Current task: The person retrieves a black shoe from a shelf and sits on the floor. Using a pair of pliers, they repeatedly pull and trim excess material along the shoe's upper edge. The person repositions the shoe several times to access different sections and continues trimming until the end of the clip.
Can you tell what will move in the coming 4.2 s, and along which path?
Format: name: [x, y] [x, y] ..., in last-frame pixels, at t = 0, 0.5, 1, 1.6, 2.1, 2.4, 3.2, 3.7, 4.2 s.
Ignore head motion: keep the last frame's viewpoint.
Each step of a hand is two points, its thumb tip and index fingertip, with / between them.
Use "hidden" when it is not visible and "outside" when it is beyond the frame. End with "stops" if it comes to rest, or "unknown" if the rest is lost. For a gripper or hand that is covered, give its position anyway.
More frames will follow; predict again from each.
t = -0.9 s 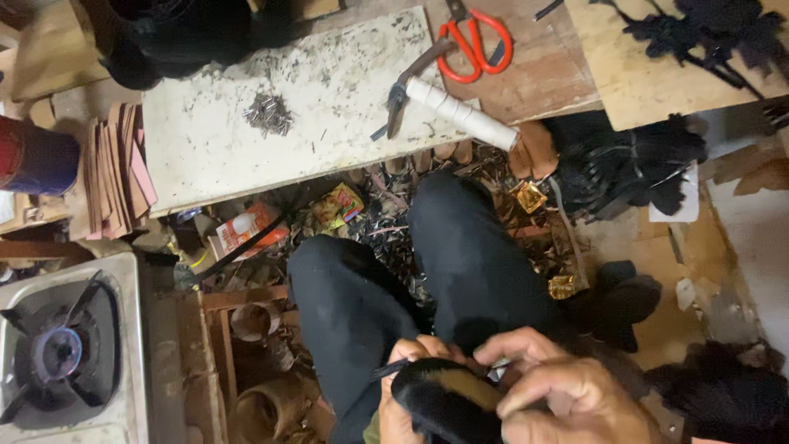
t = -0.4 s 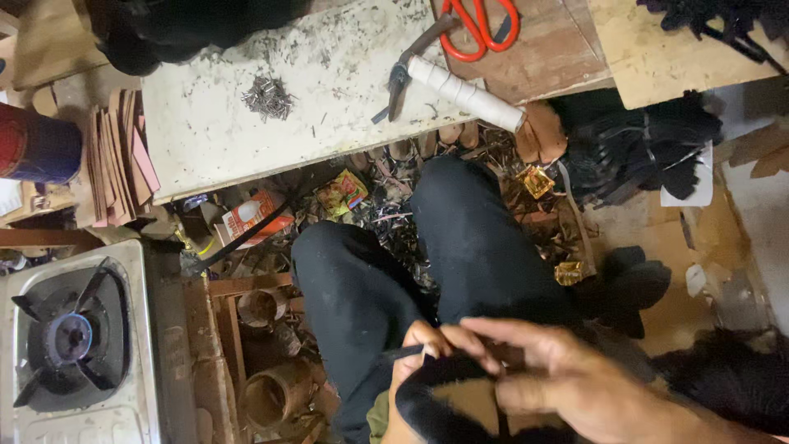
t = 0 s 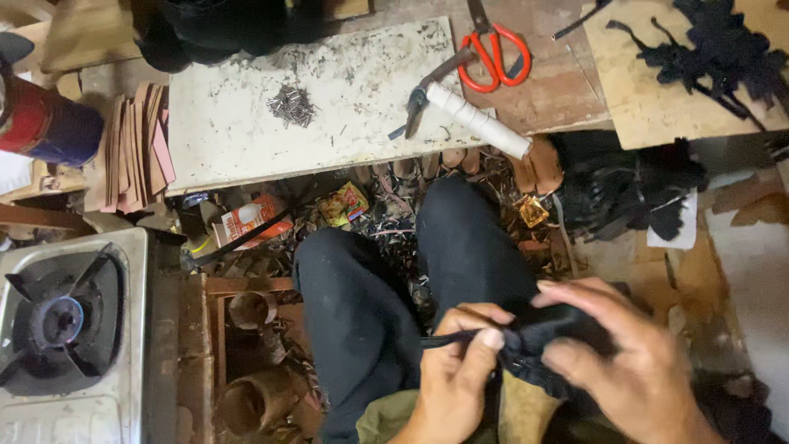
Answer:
black shoe on a wooden last: [536, 370] [554, 371] [577, 398] [391, 278] [391, 283] [389, 268] [394, 258] stops
hammer with white-wrapped handle: [464, 113] [464, 113] [464, 113] [464, 113] [464, 113] [464, 113] [490, 265] [482, 269] [497, 260]
left hand: [488, 331]/[490, 336] [528, 329]/[531, 330] [563, 441]/[555, 337] [434, 299]/[411, 224] [444, 308]/[419, 234] [448, 287]/[406, 212] [451, 271]/[392, 233] [450, 277]/[392, 218] [442, 273]/[388, 207]
right hand: [557, 348]/[552, 292] [611, 289]/[595, 290] [667, 399]/[604, 380] [454, 293]/[451, 249] [442, 289]/[433, 229] [439, 236]/[438, 186] [489, 281]/[495, 243] [489, 303]/[491, 264] [490, 284]/[501, 252]

